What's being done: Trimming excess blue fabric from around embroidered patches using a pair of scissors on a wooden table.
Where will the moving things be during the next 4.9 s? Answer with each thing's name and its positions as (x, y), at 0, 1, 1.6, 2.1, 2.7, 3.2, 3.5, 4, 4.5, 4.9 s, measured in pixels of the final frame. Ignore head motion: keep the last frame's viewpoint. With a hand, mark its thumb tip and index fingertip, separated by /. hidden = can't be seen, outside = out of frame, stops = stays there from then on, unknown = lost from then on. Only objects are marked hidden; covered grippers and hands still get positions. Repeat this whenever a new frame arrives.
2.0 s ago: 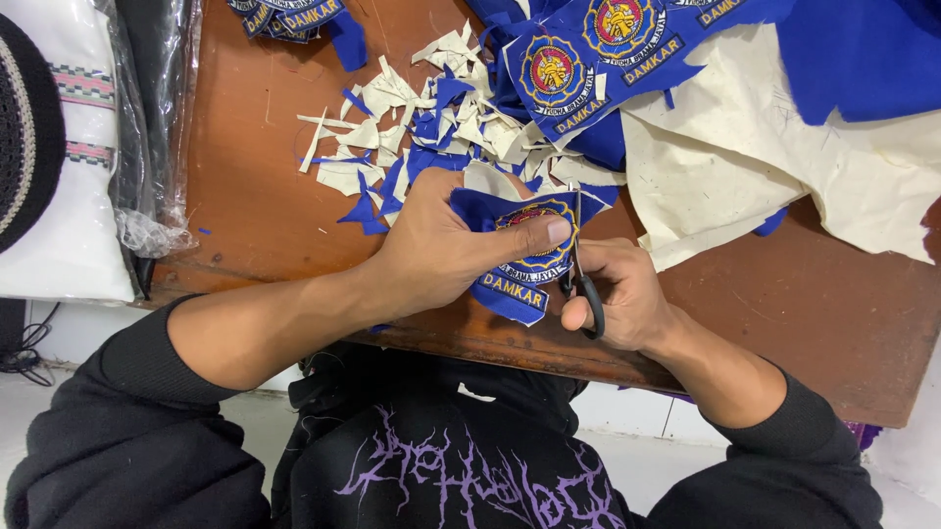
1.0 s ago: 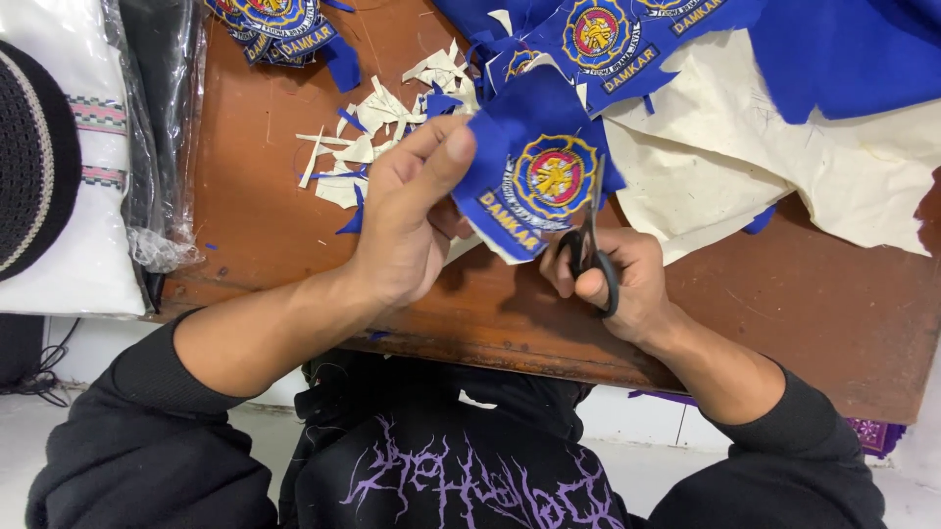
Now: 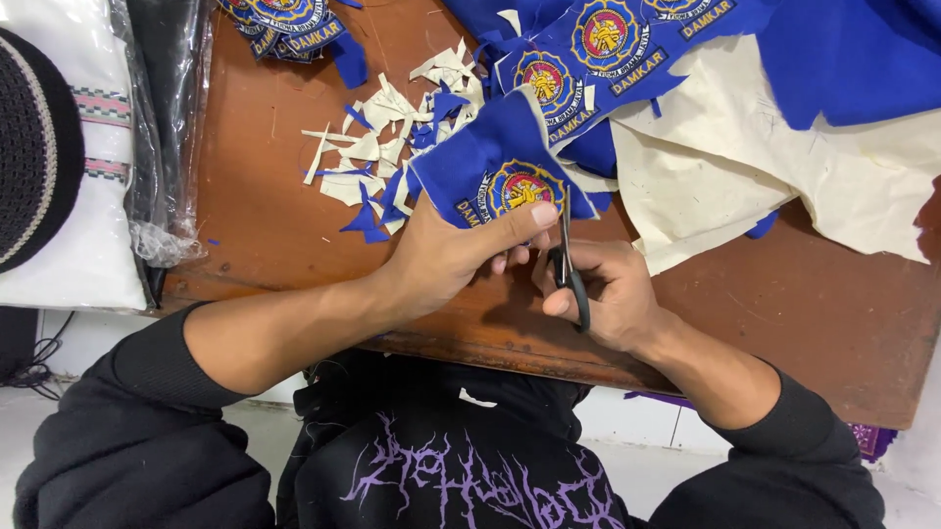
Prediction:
blue fabric piece with embroidered DAMKAR patch: (510, 179) (498, 190) (507, 198) (509, 203) (507, 198) (507, 198) (508, 198) (508, 198) (507, 193) (504, 186)
left hand: (552, 211)/(549, 206) (541, 206)/(527, 188) (545, 209)/(528, 188) (546, 214)/(531, 214) (549, 215)/(535, 192) (550, 214)/(535, 193) (550, 214)/(535, 192) (549, 214)/(533, 189) (548, 213)/(528, 178) (547, 206)/(533, 193)
right hand: (535, 302)/(551, 302) (540, 301)/(555, 305) (570, 304)/(542, 306) (560, 299)/(540, 297) (559, 306)/(541, 300) (558, 306)/(540, 300) (559, 305)/(541, 302) (558, 306)/(542, 302) (554, 307)/(542, 298) (565, 305)/(555, 309)

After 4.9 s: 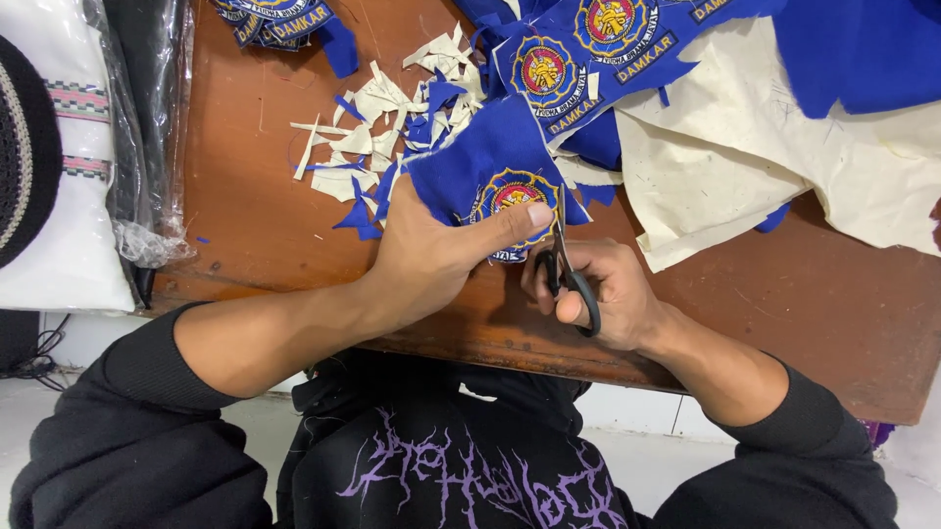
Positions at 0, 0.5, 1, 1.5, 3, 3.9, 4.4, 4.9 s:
blue fabric piece with embroidered DAMKAR patch: (500, 185) (505, 185) (511, 190) (508, 189) (509, 190) (517, 191) (518, 198) (519, 201)
left hand: (545, 206)/(531, 192) (546, 215)/(531, 194) (553, 220)/(535, 212) (549, 213)/(537, 199) (544, 231)/(545, 205) (553, 221)/(538, 209) (560, 221)/(539, 231) (566, 223)/(539, 256)
right hand: (564, 312)/(555, 311) (583, 317)/(564, 322) (578, 325)/(544, 307) (571, 323)/(544, 308) (584, 321)/(565, 330) (591, 312)/(544, 313) (574, 309)/(532, 305) (579, 302)/(527, 291)

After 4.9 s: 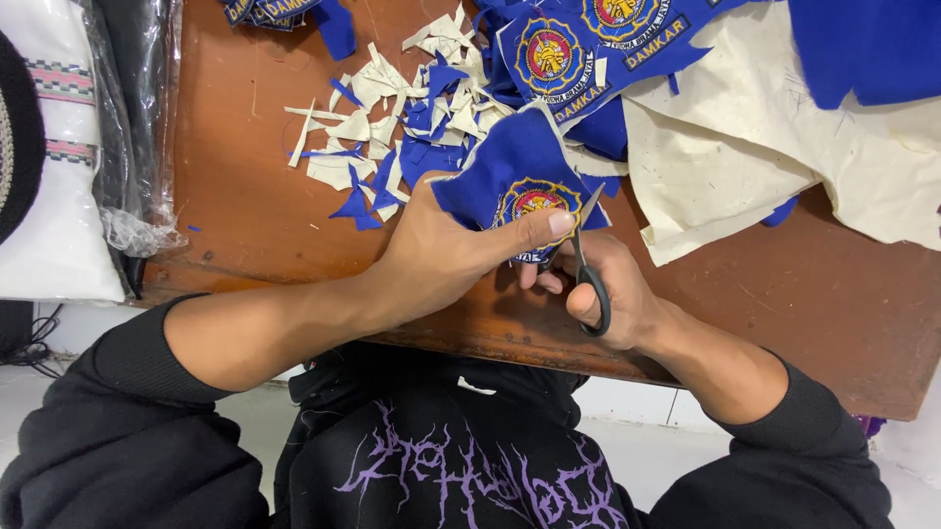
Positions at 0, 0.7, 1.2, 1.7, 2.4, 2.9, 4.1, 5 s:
blue fabric piece with embroidered DAMKAR patch: (523, 193) (530, 235) (526, 238) (524, 229) (529, 236) (524, 241) (528, 248) (525, 251)
left hand: (573, 216)/(544, 250) (551, 217)/(527, 206) (559, 213)/(539, 221) (545, 203)/(536, 196) (550, 214)/(543, 210) (548, 217)/(540, 209) (556, 216)/(542, 217) (557, 220)/(537, 227)
right hand: (584, 298)/(530, 285) (576, 307)/(553, 286) (603, 309)/(574, 298) (614, 314)/(582, 299) (607, 311)/(590, 290) (567, 308)/(581, 293) (572, 307)/(566, 290) (571, 311)/(586, 295)

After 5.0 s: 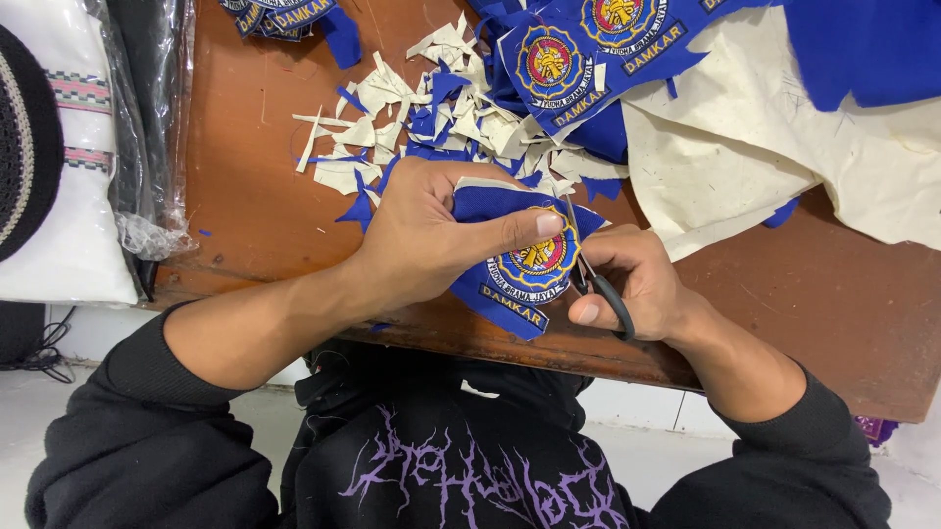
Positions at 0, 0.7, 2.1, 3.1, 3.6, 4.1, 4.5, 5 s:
black-handled scissors: (587, 269) (585, 268) (582, 265) (583, 262) (582, 263) (614, 235) (630, 232) (581, 251)
blue fabric piece with embroidered DAMKAR patch: (525, 251) (523, 251) (514, 237) (515, 237) (514, 237) (552, 176) (593, 156) (524, 159)
left hand: (556, 220)/(537, 228) (558, 222)/(534, 229) (549, 213)/(505, 235) (550, 214)/(496, 242) (548, 218)/(516, 239) (452, 97)/(519, 123) (571, 278)/(572, 251) (530, 177)/(541, 194)
right hand: (571, 310)/(587, 296) (571, 312)/(584, 295) (563, 307)/(585, 301) (565, 307)/(593, 298) (567, 312)/(602, 298) (589, 263)/(601, 279) (592, 254)/(594, 265) (536, 270)/(567, 287)

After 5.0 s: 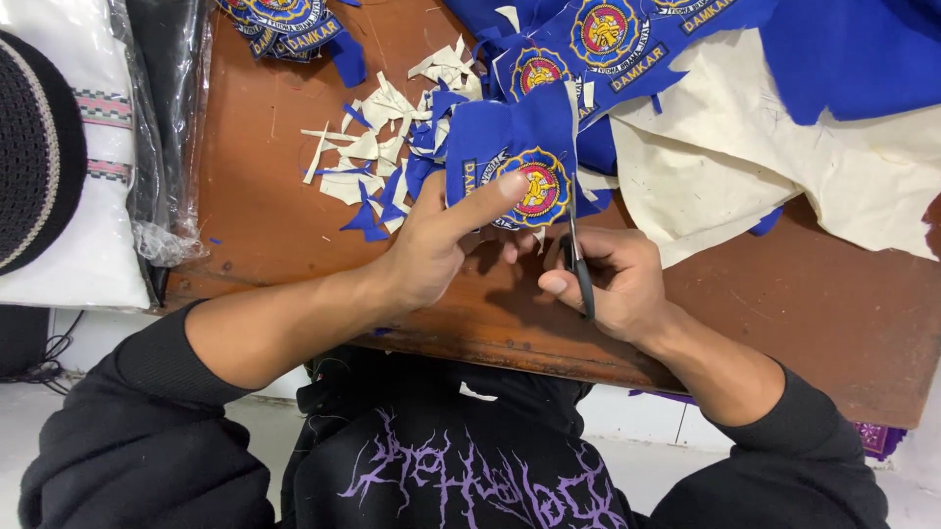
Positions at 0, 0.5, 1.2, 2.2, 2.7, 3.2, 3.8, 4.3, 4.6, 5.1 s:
black-handled scissors: (575, 254) (570, 252) (556, 259) (557, 257) (560, 255) (558, 253) (559, 254) (559, 255) (560, 255) (573, 250)
blue fabric piece with embroidered DAMKAR patch: (520, 168) (512, 166) (489, 179) (499, 188) (500, 184) (499, 183) (502, 187) (502, 187) (502, 188) (516, 182)
left hand: (526, 183)/(537, 200) (545, 204)/(540, 194) (541, 199)/(527, 182) (537, 201)/(523, 191) (538, 194)/(532, 194) (537, 183)/(530, 183) (542, 201)/(537, 199) (542, 201)/(538, 198) (542, 200)/(536, 199) (495, 144)/(512, 116)
right hand: (532, 272)/(562, 289) (537, 264)/(568, 286) (536, 286)/(540, 307) (539, 290)/(532, 295) (544, 288)/(534, 294) (542, 291)/(535, 299) (554, 295)/(539, 300) (549, 295)/(540, 298) (548, 296)/(535, 298) (570, 286)/(559, 294)

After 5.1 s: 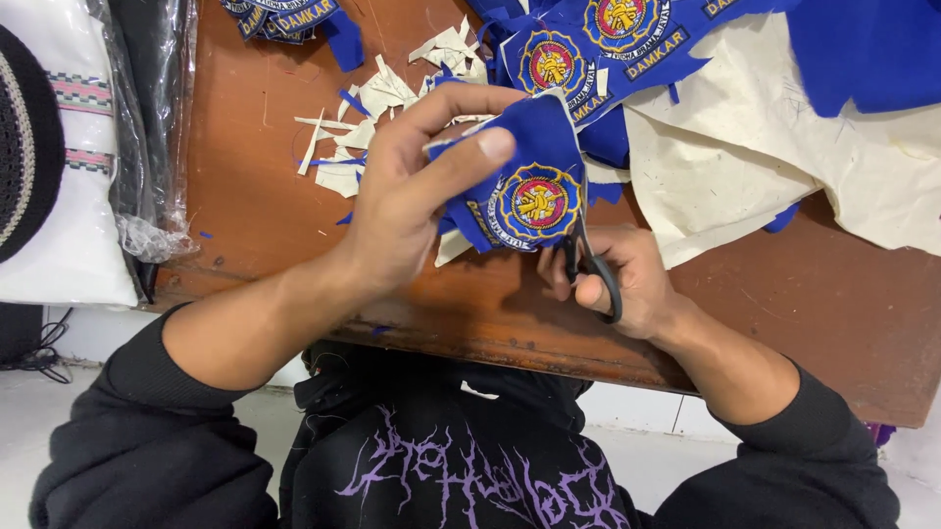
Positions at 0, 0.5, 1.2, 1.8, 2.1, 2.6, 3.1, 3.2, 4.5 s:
black-handled scissors: (582, 251) (571, 265) (571, 263) (574, 261) (571, 261) (564, 259) (565, 267) stops
blue fabric piece with embroidered DAMKAR patch: (525, 181) (506, 230) (504, 232) (506, 223) (509, 214) (502, 218) (504, 229) (504, 229) (516, 238)
left hand: (504, 140)/(521, 108) (521, 219)/(523, 212) (539, 210)/(517, 225) (543, 198)/(535, 210) (537, 195)/(523, 209) (534, 204)/(532, 200) (532, 209)/(528, 217) (533, 209)/(527, 215) (547, 215)/(538, 225)
right hand: (581, 292)/(566, 296) (546, 304)/(586, 294) (557, 302)/(579, 303) (550, 295)/(576, 290) (548, 297)/(577, 295) (557, 298)/(569, 308) (559, 307)/(582, 311) (556, 307)/(582, 309) (569, 315)/(548, 301)

